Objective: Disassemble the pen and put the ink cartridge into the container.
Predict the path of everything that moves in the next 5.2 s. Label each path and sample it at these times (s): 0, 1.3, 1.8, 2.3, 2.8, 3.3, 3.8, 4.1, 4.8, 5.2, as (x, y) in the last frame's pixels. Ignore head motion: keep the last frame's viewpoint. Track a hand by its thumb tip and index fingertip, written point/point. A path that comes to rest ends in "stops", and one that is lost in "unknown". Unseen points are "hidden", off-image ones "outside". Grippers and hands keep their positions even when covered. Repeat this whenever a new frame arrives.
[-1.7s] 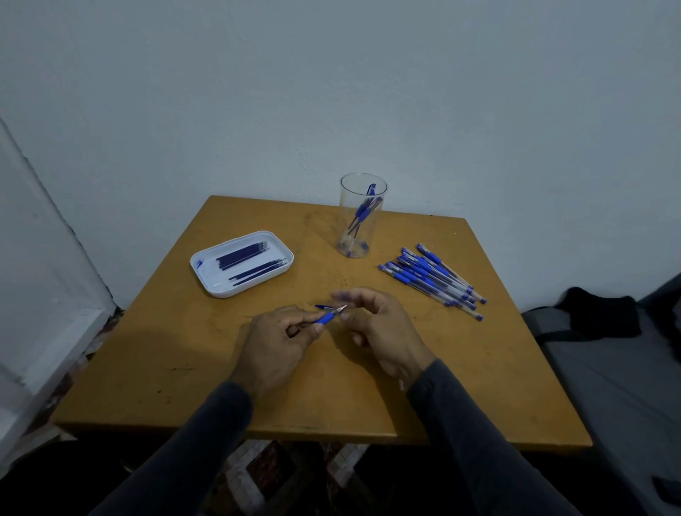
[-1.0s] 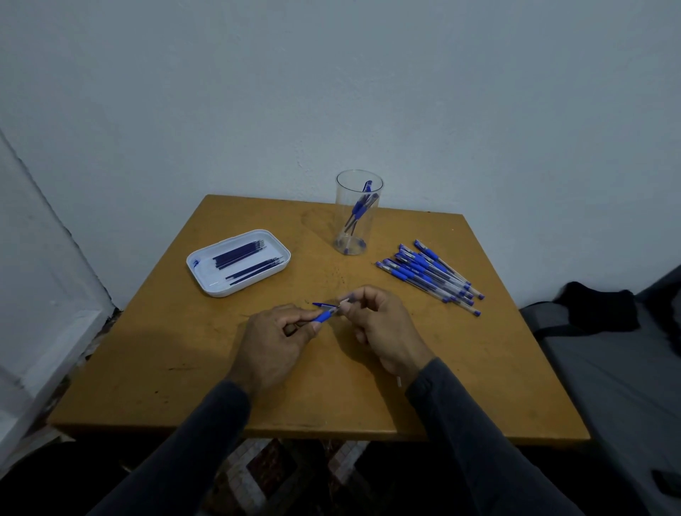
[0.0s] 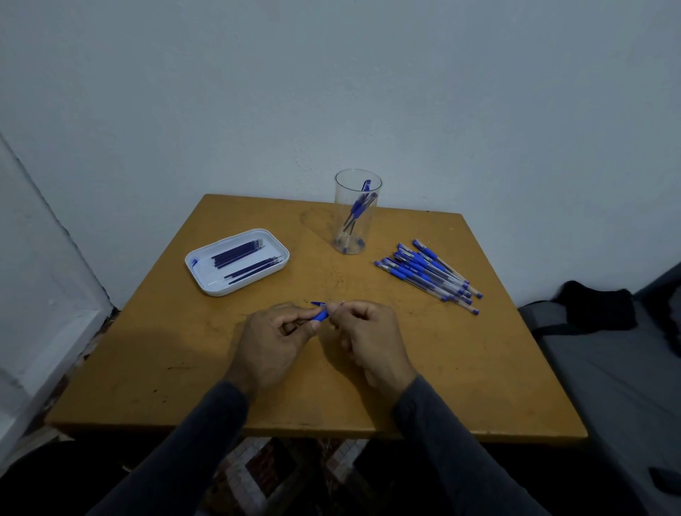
clear pen with blue grip: (314, 319) (313, 314) (287, 296) (178, 290) (169, 298) (170, 297) (258, 298) (311, 305) (317, 314) (318, 315)
blue ink cartridge: (250, 268) (250, 268) (250, 268) (242, 268) (235, 268) (229, 268) (304, 274) (361, 269) (368, 281) (340, 299)
left hand: (314, 325)/(321, 307) (312, 317)/(316, 299) (290, 298)/(291, 282) (177, 290)/(179, 279) (167, 298)/(169, 283) (167, 296)/(168, 282) (261, 300)/(263, 283) (312, 308)/(318, 291) (319, 319)/(326, 301) (319, 321)/(326, 302)
right hand: (335, 304)/(326, 314) (403, 315)/(400, 325) (345, 289)/(346, 283) (242, 263)/(234, 260) (238, 272)/(232, 271) (237, 262)/(228, 262) (308, 268)/(289, 269) (351, 281)/(350, 281) (363, 280)/(359, 284) (348, 288)/(342, 307)

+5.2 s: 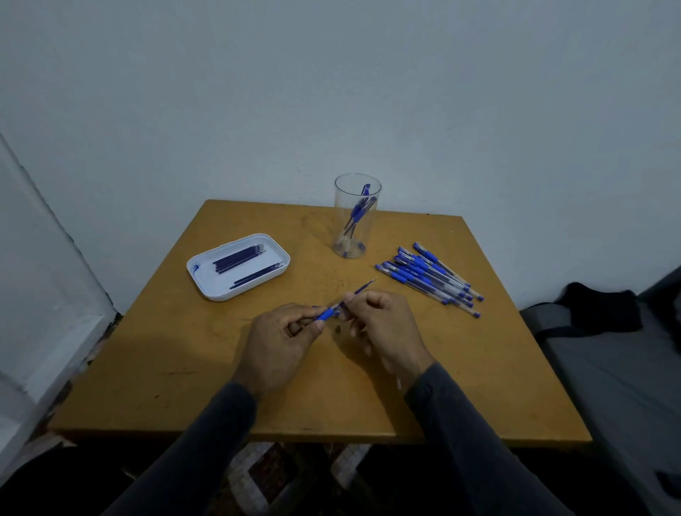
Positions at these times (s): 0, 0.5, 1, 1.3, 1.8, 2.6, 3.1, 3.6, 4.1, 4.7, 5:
clear pen with blue grip: (318, 319) (318, 320) (320, 321) (321, 324) (322, 325) (321, 324) (319, 323) (298, 304) (317, 315) stops
pen cap with blue clip: (327, 309) (327, 309) (327, 309) (327, 309) (327, 309) (327, 309) (327, 309) (331, 306) (360, 283) (342, 303) (343, 300)
small metal pen tip: (337, 329) (346, 315) (356, 300) (348, 308) (346, 312) hidden hidden (314, 281) (342, 298) hidden hidden
blue ink cartridge: (340, 303) (317, 320) hidden hidden hidden hidden hidden hidden hidden hidden hidden
left hand: (320, 325)/(326, 306) (319, 324)/(325, 304) (321, 326)/(328, 307) (322, 329)/(329, 310) (323, 330)/(330, 311) (322, 329)/(330, 311) (321, 325)/(328, 307) (300, 309)/(297, 283) (316, 321)/(319, 301) (315, 326)/(318, 306) (313, 325)/(320, 308)
right hand: (349, 292)/(342, 311) (335, 322)/(338, 317) (360, 300)/(355, 296) (353, 308)/(347, 306) (352, 312)/(344, 310) (342, 307)/(344, 322) (337, 303)/(337, 306) (332, 307)/(334, 304) (371, 285)/(365, 277) (350, 302)/(343, 295) (341, 304)/(339, 295)

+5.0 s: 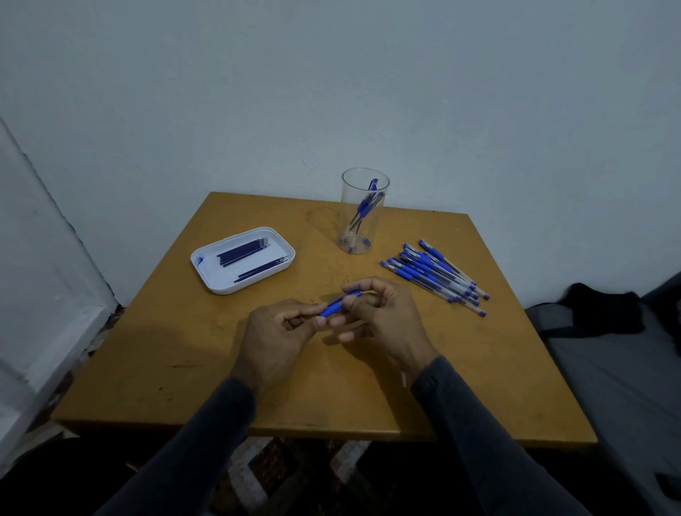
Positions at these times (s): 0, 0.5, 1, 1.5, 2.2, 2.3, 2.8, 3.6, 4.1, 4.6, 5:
clear pen with blue grip: (323, 314) (386, 207) (365, 191) hidden hidden hidden hidden (351, 302) (330, 311) (332, 317) (330, 319)
pen cap with blue clip: (350, 296) (413, 185) (376, 166) hidden hidden hidden hidden hidden hidden hidden hidden
pen cap with blue clip: hidden hidden hidden hidden hidden hidden hidden (373, 257) (363, 299) (360, 301) (357, 303)
left hand: (319, 321)/(326, 304) (351, 295)/(346, 266) (368, 282)/(363, 263) (368, 282)/(362, 263) (368, 283)/(362, 266) (368, 283)/(362, 266) (368, 283)/(361, 264) (331, 287)/(340, 288) (328, 311)/(335, 309) (332, 312)/(337, 323) (328, 315)/(335, 328)
right hand: (348, 300)/(345, 290) (405, 189)/(407, 169) (373, 163)/(372, 154) (388, 171)/(383, 172) (411, 281)/(413, 270) (412, 280)/(414, 268) (415, 281)/(418, 267) (344, 289)/(357, 252) (347, 296)/(346, 298) (347, 301)/(341, 302) (347, 302)/(341, 303)

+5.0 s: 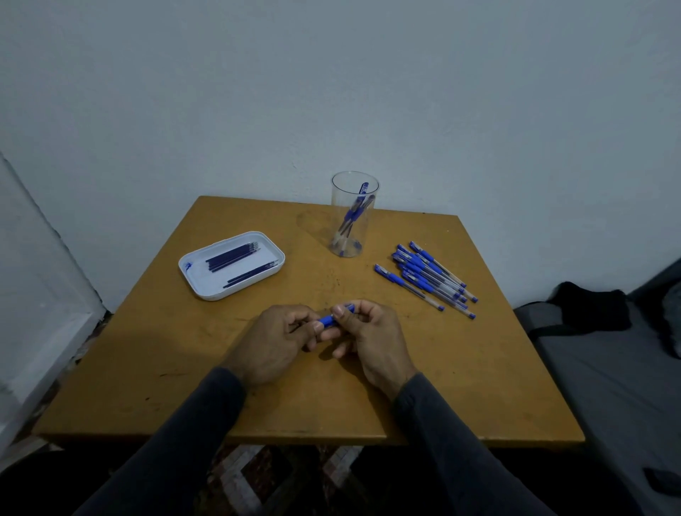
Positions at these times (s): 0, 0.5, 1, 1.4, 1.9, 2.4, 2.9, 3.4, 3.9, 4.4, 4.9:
clear pen with blue grip: (320, 323) (316, 319) (308, 311) (316, 310) (318, 316) (318, 317) (317, 314) stops
small metal pen tip: hidden hidden (331, 294) (338, 297) (341, 305) (346, 299) (351, 293) (344, 294) (344, 297) hidden hidden
left hand: (318, 320)/(326, 332) (317, 316)/(329, 322) (312, 313)/(315, 294) (318, 314)/(322, 293) (320, 320)/(327, 305) (320, 320)/(325, 304) stops
right hand: (338, 307)/(332, 308) (347, 297)/(342, 300) (332, 305)/(332, 302) (347, 280)/(342, 300) (335, 305)/(336, 294) (340, 299)/(339, 305) (353, 295)/(347, 290) (351, 298)/(343, 293) (354, 295)/(346, 284) (354, 291)/(346, 285) (372, 272)/(366, 275)

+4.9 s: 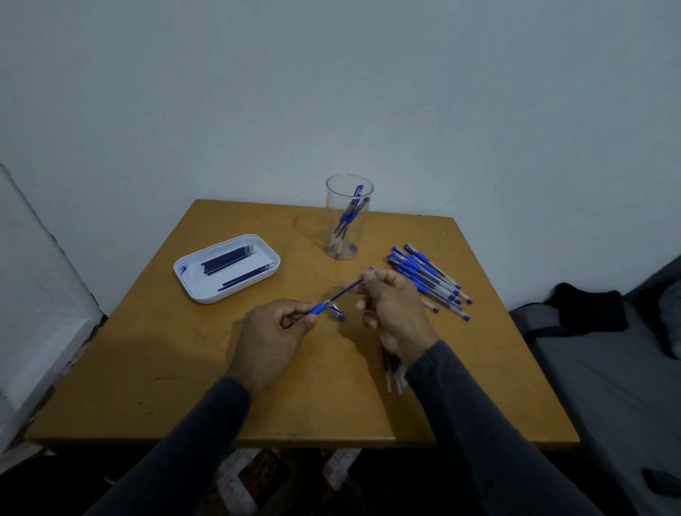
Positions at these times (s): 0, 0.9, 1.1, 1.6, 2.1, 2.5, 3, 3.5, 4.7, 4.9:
clear pen with blue grip: (311, 313) (350, 319) (350, 319) (290, 299) (283, 301) (271, 293) (167, 283) (163, 292) (298, 302) (316, 308)
blue ink cartridge: (343, 293) (394, 350) (394, 350) hidden hidden hidden hidden hidden hidden hidden
blue ink cartridge: hidden hidden hidden hidden hidden hidden hidden hidden (337, 262) (365, 266)
left hand: (314, 317)/(318, 302) (353, 319)/(353, 303) (353, 319)/(352, 303) (293, 300)/(291, 285) (286, 303)/(285, 288) (273, 295)/(270, 279) (167, 280)/(166, 269) (164, 290)/(164, 276) (300, 303)/(304, 288) (317, 313)/(322, 295)
right hand: (366, 274)/(360, 277) (404, 316)/(403, 312) (403, 318)/(403, 311) (348, 294)/(334, 287) (339, 301)/(324, 303) (322, 288)/(312, 286) (238, 270)/(228, 267) (235, 280)/(229, 278) (332, 273)/(325, 270) (359, 270)/(351, 278)

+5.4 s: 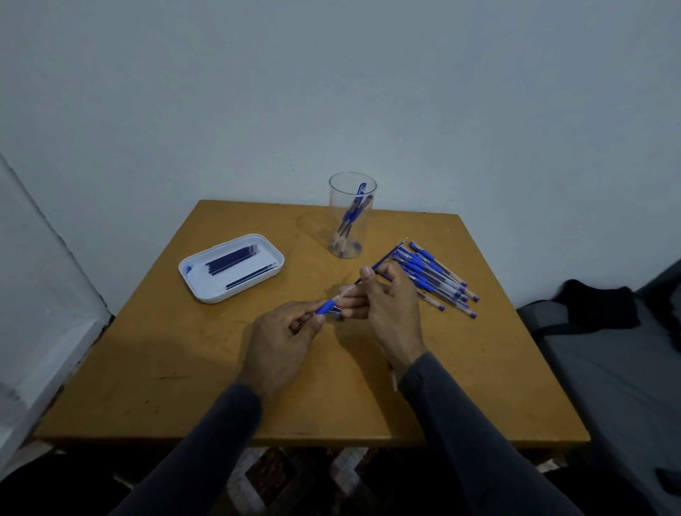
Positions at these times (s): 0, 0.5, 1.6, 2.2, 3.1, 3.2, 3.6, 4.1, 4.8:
blue ink cartridge: (371, 269) (370, 275) (316, 312) hidden hidden hidden hidden hidden hidden
right hand: (367, 269)/(363, 277) (368, 271)/(365, 280) (347, 298)/(340, 297) (343, 303)/(335, 300) (340, 305)/(336, 297) (341, 295)/(337, 290) (351, 293)/(342, 290) (350, 299)/(341, 297) (340, 294)/(342, 303)

